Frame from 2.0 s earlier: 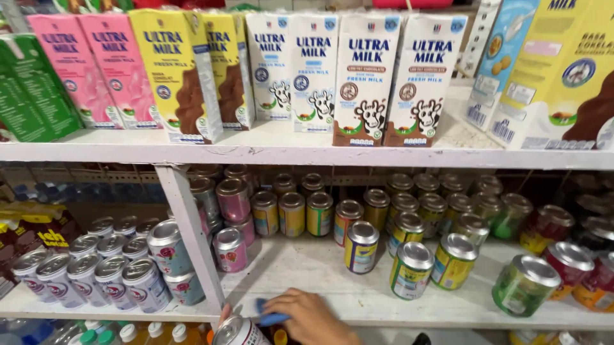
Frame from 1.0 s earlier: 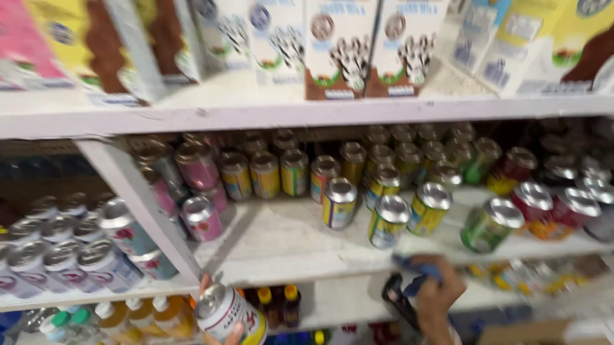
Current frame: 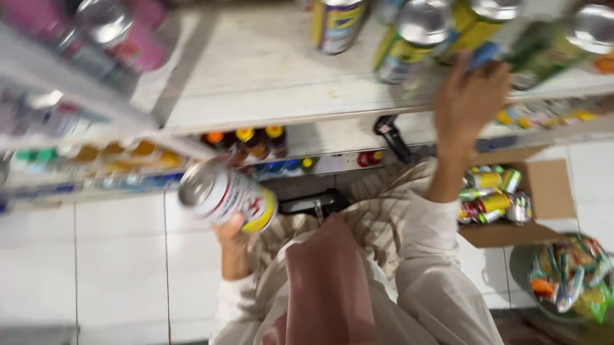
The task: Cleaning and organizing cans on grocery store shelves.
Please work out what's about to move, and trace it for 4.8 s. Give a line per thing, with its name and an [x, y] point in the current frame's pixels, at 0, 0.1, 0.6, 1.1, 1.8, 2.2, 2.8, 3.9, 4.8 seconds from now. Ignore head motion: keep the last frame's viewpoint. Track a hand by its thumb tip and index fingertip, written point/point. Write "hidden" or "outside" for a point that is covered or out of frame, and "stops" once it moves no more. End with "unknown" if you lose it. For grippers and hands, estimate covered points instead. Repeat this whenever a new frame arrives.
blue cleaning cloth: [483, 55] [484, 52] [463, 92] [480, 91] stops
white Cap Kaki Tiga can: [228, 196] [222, 198] [172, 193] [151, 105] [180, 85] [177, 91] [168, 79] [118, 80] [115, 58]
white Cap Kaki Tiga can: outside outside outside outside outside outside [230, 2] [264, 79] [231, 86]
left hand: [240, 219]/[225, 175] [232, 215]/[232, 164] [209, 195]/[208, 143] [225, 100]/[161, 50] [224, 78]/[144, 27] [217, 82]/[140, 23] [206, 73]/[119, 21] [199, 97]/[135, 63] [186, 93]/[137, 49]
right hand: [467, 57]/[478, 67] [480, 59]/[487, 53] [435, 67]/[447, 43] outside outside outside [236, 32]/outside [260, 111]/[273, 50] [246, 124]/[240, 64]

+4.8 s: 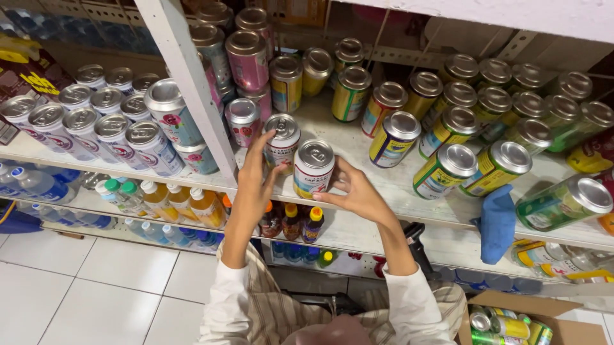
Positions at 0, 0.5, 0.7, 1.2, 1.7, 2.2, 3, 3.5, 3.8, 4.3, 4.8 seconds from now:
white Cap Kaki Tiga can: [281, 139] [285, 119] stops
white Cap Kaki Tiga can: [313, 170] [291, 164] [282, 161] [266, 160] [274, 156] [272, 132] [271, 136] [270, 134] [262, 152] [267, 152] [268, 153]
white Cap Kaki Tiga can: [286, 82] [286, 82] [286, 82] [286, 82] [286, 82] [296, 73] [323, 99] [317, 127] [322, 150] [332, 157] [314, 159]
white Cap Kaki Tiga can: [316, 71] [316, 71] [316, 71] [316, 71] [316, 71] [316, 71] [337, 80] [326, 103] stops
left hand: [285, 166]/[271, 132] [313, 190]/[273, 150] [300, 177]/[264, 148] [285, 176]/[246, 152] [294, 155]/[273, 130] [302, 125]/[290, 109] [297, 128]/[287, 111] [295, 127]/[285, 110] [291, 156]/[256, 125] [290, 172]/[249, 146] [329, 173]/[320, 149]
right hand: [316, 200]/[322, 156] [293, 193]/[308, 154] [287, 195]/[301, 148] [296, 173]/[297, 138] [309, 102]/[308, 65] [297, 87]/[300, 53] [315, 129]/[323, 80] [313, 155]/[341, 108] [318, 171]/[334, 149] [314, 175]/[335, 140] [344, 143]/[351, 109]

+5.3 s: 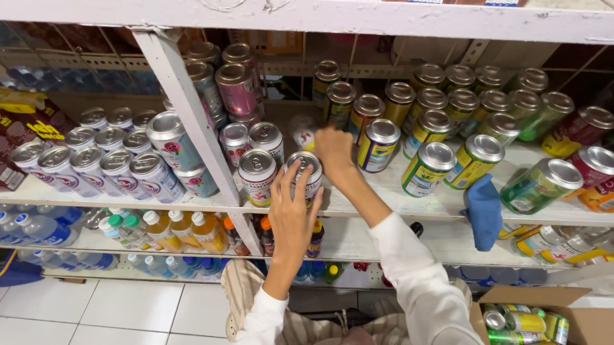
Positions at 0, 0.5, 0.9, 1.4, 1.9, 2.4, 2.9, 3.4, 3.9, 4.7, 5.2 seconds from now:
white Cap Kaki Tiga can: [266, 139] [266, 139] [266, 139] [266, 139] [266, 139] [266, 139] [276, 136] [277, 131] [276, 125] [270, 121] [278, 111]
white Cap Kaki Tiga can: [257, 176] [257, 176] [257, 176] [258, 173] [260, 176] [261, 170] [266, 162] [268, 156] [269, 154] [266, 152] [270, 143]
white Cap Kaki Tiga can: [305, 132] [343, 173] [348, 175] [357, 178] [362, 186] [362, 186] [363, 185] [363, 185] [360, 186] [355, 188] [362, 187]
left hand: [319, 188]/[309, 167] [319, 188]/[308, 166] [320, 189]/[307, 166] [291, 194]/[255, 177] [279, 194]/[236, 174] [283, 191]/[238, 170] [286, 182]/[243, 158] [287, 177]/[245, 154] [285, 174]/[245, 150] [272, 175]/[260, 181] [265, 177]/[264, 174]
right hand: [303, 152]/[321, 145] [336, 188]/[360, 181] [340, 196]/[379, 151] [343, 203]/[369, 170] [363, 193]/[385, 167] [366, 191]/[385, 167] [366, 191]/[386, 167] [367, 191]/[386, 167] [366, 192]/[384, 168] [352, 206]/[370, 176] [361, 205]/[384, 175]

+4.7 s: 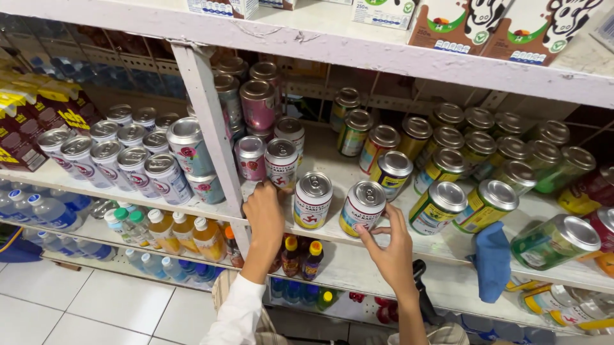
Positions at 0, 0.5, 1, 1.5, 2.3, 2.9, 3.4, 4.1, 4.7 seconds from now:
white Cap Kaki Tiga can: [290, 134] [297, 127] [297, 123] [298, 117] [300, 110] [300, 107] [301, 103] [300, 101] [302, 109]
white Cap Kaki Tiga can: [281, 164] [286, 157] [288, 152] [288, 144] [292, 136] [292, 132] [295, 128] [292, 124] [293, 130]
white Cap Kaki Tiga can: [362, 209] [369, 209] [367, 209] [367, 211] [365, 210] [363, 209] [365, 208] [361, 193] [365, 202]
left hand: [283, 187]/[270, 191] [276, 188]/[276, 185] [283, 175]/[281, 173] [288, 168]/[284, 172] [289, 159]/[291, 160] [291, 155]/[290, 155] [291, 153]/[293, 151] [289, 151]/[288, 147] [324, 209]/[290, 176]
right hand: [357, 227]/[378, 200] [365, 228]/[392, 202] [365, 224]/[388, 194] [365, 225]/[388, 196] [362, 225]/[385, 195] [363, 223]/[386, 195] [363, 221]/[387, 193] [366, 202]/[381, 185] [375, 216]/[381, 193]

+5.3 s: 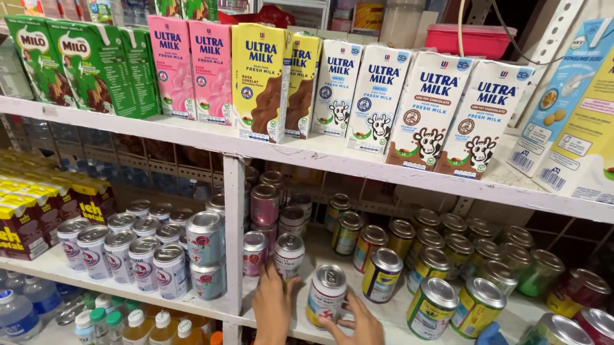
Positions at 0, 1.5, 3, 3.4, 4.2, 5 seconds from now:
white Cap Kaki Tiga can: [289, 256] [283, 241] stops
white Cap Kaki Tiga can: [326, 295] [265, 266] [270, 259] stops
yellow can with purple trim: [382, 275] [382, 275] [382, 275] [376, 273] [402, 308] [558, 344]
yellow can with red trim: [369, 247] [369, 247] [369, 247] [369, 247] [385, 259] [396, 269]
left hand: [299, 278]/[270, 254] [269, 290]/[248, 274] [318, 294]/[308, 273] [368, 247]/[375, 219] [387, 270]/[387, 238] outside
right hand: [321, 319]/[345, 281] [272, 298]/[296, 260] [362, 264]/[392, 245] [364, 274]/[384, 264] [385, 321]/[394, 277] [548, 337]/[599, 317]

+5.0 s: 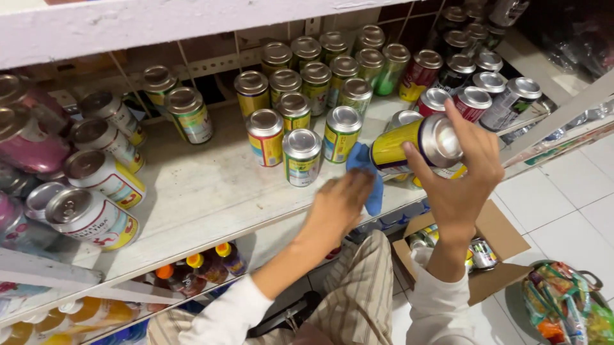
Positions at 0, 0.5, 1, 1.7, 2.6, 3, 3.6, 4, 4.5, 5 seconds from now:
blue cleaning cloth: [366, 175] [370, 274] [312, 260] [276, 192] [277, 158] [277, 147] [252, 173] [245, 174] [242, 177] [265, 177]
yellow can with purple trim: [415, 144] [385, 140] [367, 148] [375, 148] stops
yellow can with green trim: [190, 115] [190, 115] [190, 115] [190, 115] [195, 121] [207, 141] [225, 160] [232, 160] [239, 158] [263, 154]
yellow can with teal trim: [161, 88] [161, 88] [161, 88] [161, 88] [163, 94] [173, 129] [177, 145] [189, 136] [188, 128] [201, 131]
left hand: [359, 217]/[373, 179] [344, 255]/[358, 237] [303, 249]/[303, 227] [240, 181]/[247, 149] [209, 115]/[167, 95] [224, 139]/[180, 111] [230, 177]/[207, 138] [188, 127]/[178, 117] [209, 144]/[182, 105] [218, 143]/[183, 105]
right hand: [407, 145]/[447, 107] [367, 139]/[392, 106] [350, 146]/[372, 116] [261, 193]/[251, 166] unknown

